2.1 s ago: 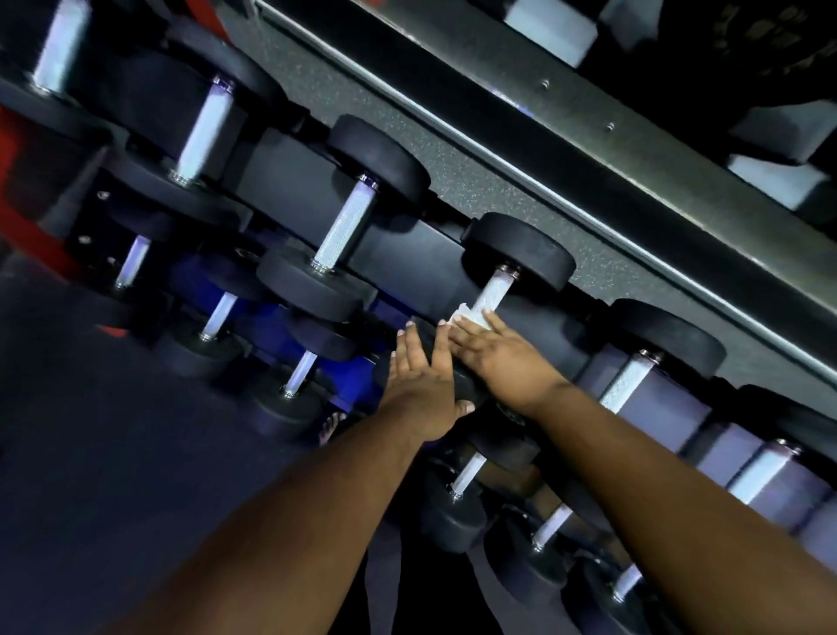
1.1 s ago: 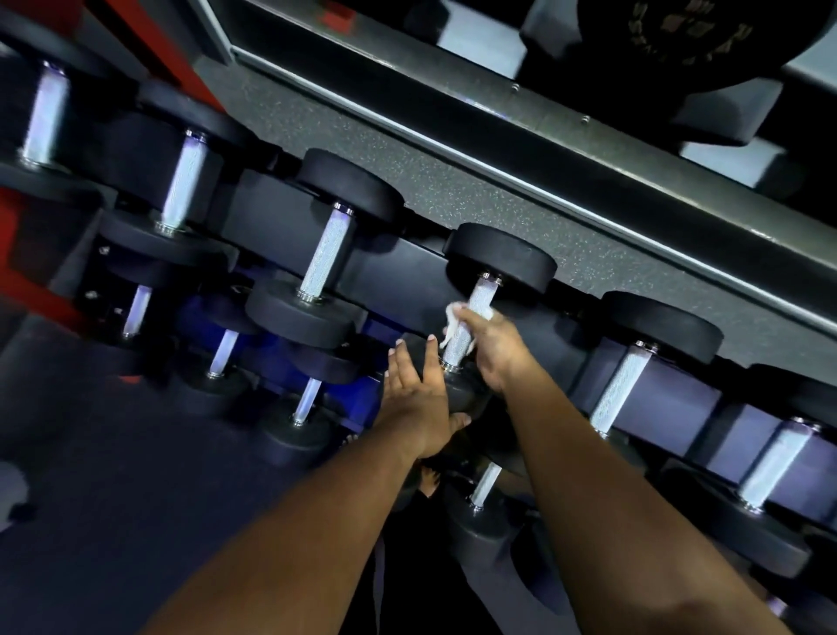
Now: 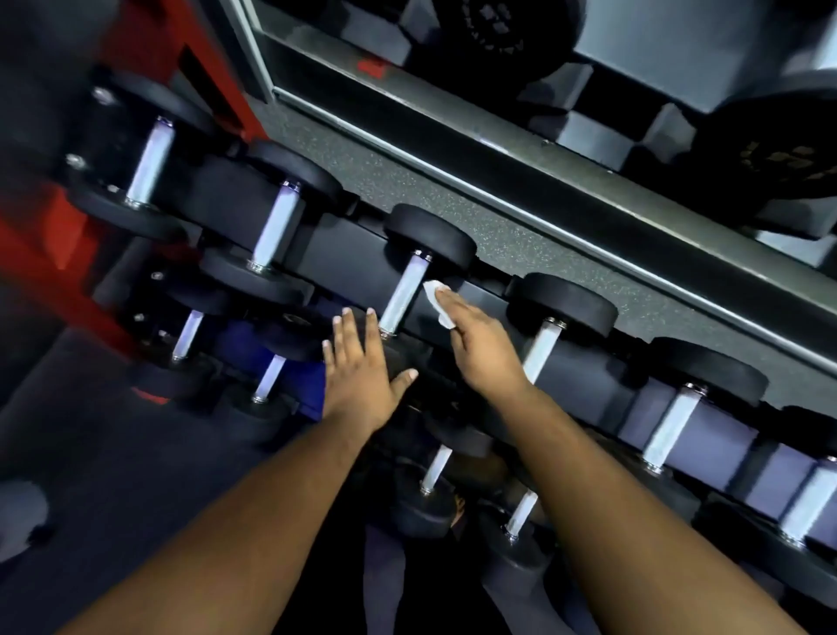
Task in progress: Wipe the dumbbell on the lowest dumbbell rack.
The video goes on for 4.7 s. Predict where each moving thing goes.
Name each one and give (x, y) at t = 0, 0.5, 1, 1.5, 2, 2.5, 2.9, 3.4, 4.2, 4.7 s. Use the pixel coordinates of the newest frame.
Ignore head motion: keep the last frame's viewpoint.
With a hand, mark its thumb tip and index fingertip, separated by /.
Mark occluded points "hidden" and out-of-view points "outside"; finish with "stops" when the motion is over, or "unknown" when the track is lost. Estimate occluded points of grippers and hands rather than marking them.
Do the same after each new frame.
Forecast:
white wet wipe: (439, 302) (407, 271) (397, 305) (410, 276) (405, 289) (416, 292) (397, 284) (391, 307) (400, 298) (392, 308)
right hand: (462, 334)/(438, 293) (421, 300)/(398, 270) (420, 336)/(393, 316) (429, 306)/(405, 279) (412, 326)/(402, 285) (399, 304)/(417, 291) (393, 273)/(395, 273) (386, 278)/(398, 279) (391, 272)/(403, 277) (381, 284)/(386, 288)

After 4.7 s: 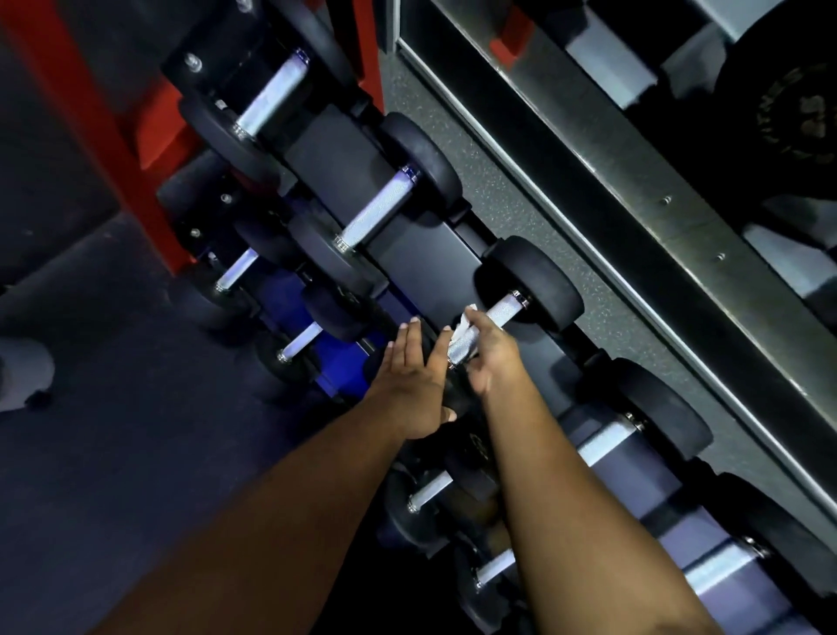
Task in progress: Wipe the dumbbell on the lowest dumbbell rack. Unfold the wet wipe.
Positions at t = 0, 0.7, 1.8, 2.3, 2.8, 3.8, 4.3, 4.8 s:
white wet wipe: (463, 338) (504, 324) (468, 345) (474, 369) (487, 311) (469, 363) (493, 439) outside
left hand: (456, 410)/(443, 323) (457, 410)/(444, 323) (454, 410)/(442, 322) (455, 410)/(442, 321) (456, 410)/(440, 323) (456, 413)/(441, 326) (474, 464)/(461, 447) (47, 573)/(5, 616)
right hand: (461, 310)/(464, 315) (491, 347)/(506, 315) (489, 390)/(460, 358) (495, 402)/(462, 372) (487, 320)/(489, 314) (473, 387)/(453, 350) (508, 467)/(510, 441) outside/(180, 613)

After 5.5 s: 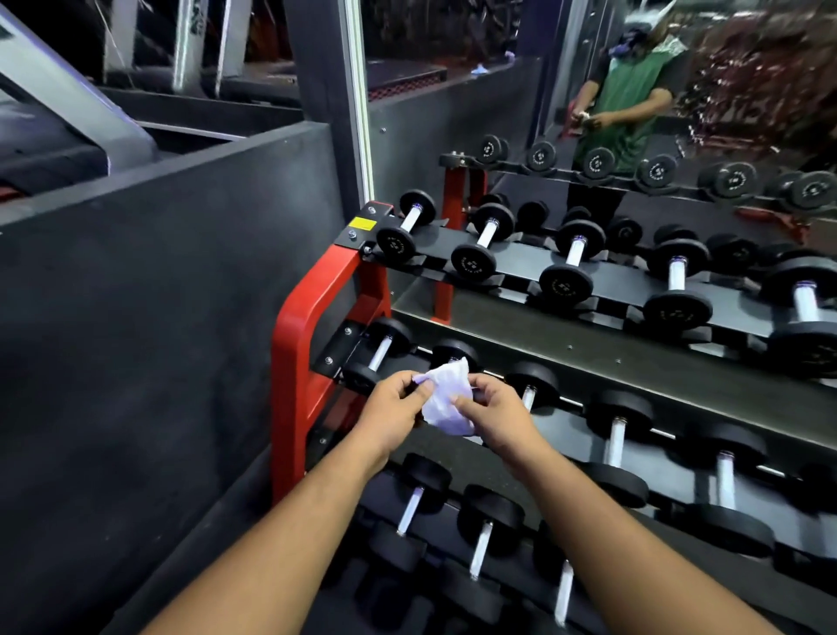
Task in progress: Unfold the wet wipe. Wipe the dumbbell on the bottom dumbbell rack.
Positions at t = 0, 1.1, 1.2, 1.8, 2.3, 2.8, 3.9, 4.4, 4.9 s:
white wet wipe: (447, 397) (465, 379) (444, 371) (398, 359) (432, 369) (451, 374) (445, 371) (447, 384) (448, 369)
left hand: (430, 382)/(437, 389) (458, 395)/(464, 389) (439, 379)/(443, 375) (381, 343)/(396, 350) (424, 367)/(428, 350) (440, 397)/(421, 383) (447, 406)/(420, 382) stops
right hand: (453, 397)/(450, 389) (472, 374)/(472, 373) (450, 368)/(450, 366) (413, 362)/(405, 351) (436, 373)/(433, 359) (456, 378)/(448, 368) (449, 385)/(446, 372) (439, 393)/(443, 389) (446, 365)/(448, 362)

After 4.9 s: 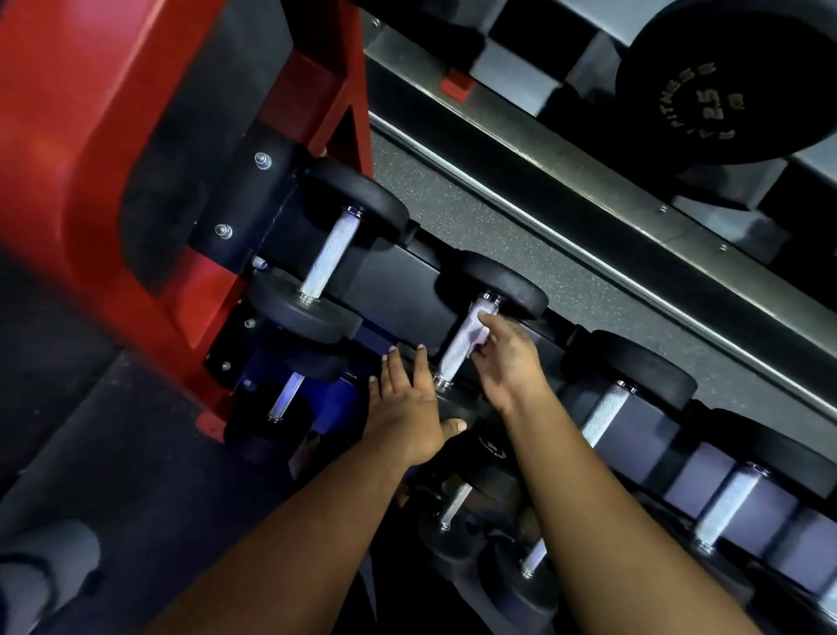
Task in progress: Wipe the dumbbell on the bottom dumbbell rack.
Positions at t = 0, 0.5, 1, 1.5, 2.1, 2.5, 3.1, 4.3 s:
white wet wipe: (477, 333) (467, 326) (471, 346) (466, 328) (487, 326) (477, 324) (452, 350) (474, 352)
right hand: (475, 318)/(482, 316) (458, 311)/(465, 309) (465, 335)/(468, 337) (462, 313)/(471, 311) (473, 326)/(478, 317) (476, 338)/(489, 311) (470, 391)/(439, 364) (471, 343)/(472, 332)

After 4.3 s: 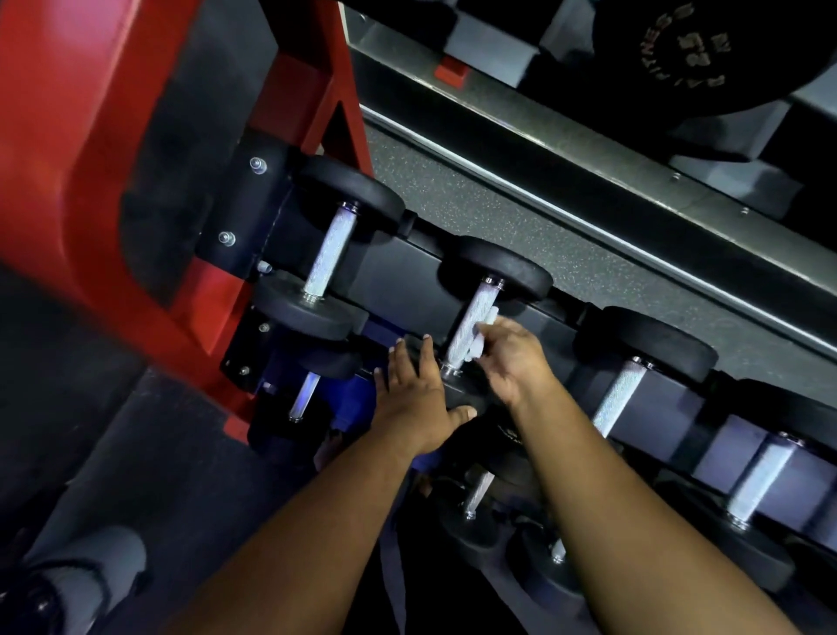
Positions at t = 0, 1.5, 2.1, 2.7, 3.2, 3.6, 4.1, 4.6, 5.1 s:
white wet wipe: (480, 338) (458, 334) (391, 275) (332, 225) (324, 254) (323, 263) (318, 271) (326, 235) (315, 231)
left hand: (474, 406)/(420, 332) (476, 406)/(421, 331) (365, 353)/(315, 290) (334, 324)/(276, 254) stops
right hand: (477, 329)/(477, 318) (466, 369)/(442, 347) (420, 301)/(391, 273) (342, 253)/(318, 224) (333, 292)/(314, 255) (330, 285)/(327, 251) (316, 267)/(316, 266) (318, 222)/(325, 222) (314, 221)/(314, 221)

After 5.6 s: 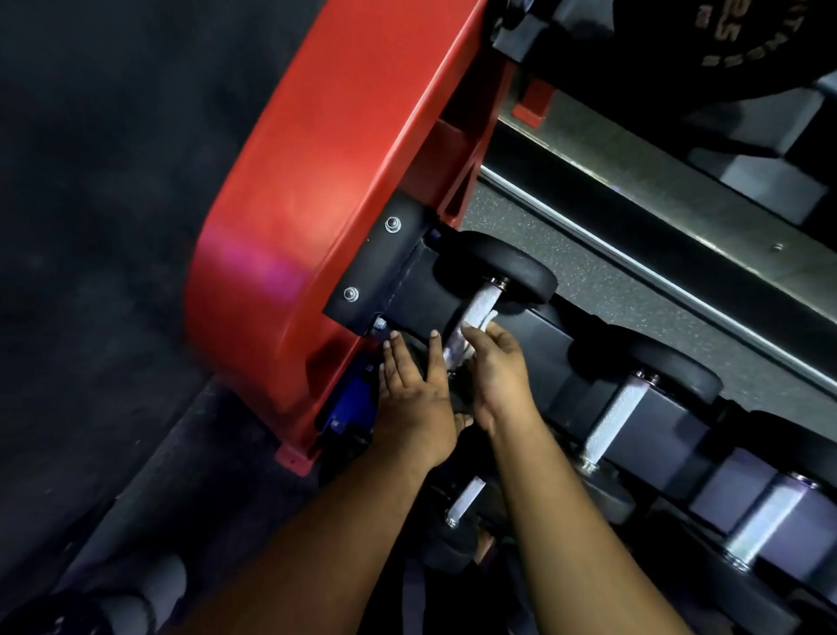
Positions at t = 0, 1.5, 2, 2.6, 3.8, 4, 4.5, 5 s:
white wet wipe: (476, 335) (457, 342) (491, 310) (452, 341) (443, 436) (393, 494) (373, 493) (364, 454)
left hand: (471, 408)/(427, 328) (469, 408)/(425, 327) (469, 411)/(425, 326) (471, 410)/(429, 326) (434, 465)/(378, 401) (385, 537)/(340, 479) (372, 537)/(330, 501) (381, 497)/(326, 461)
right hand: (460, 327)/(461, 329) (462, 379)/(440, 356) (475, 339)/(494, 309) (452, 344)/(452, 350) (473, 460)/(450, 437) (424, 512)/(395, 491) (387, 499)/(376, 489) (382, 469)/(356, 449)

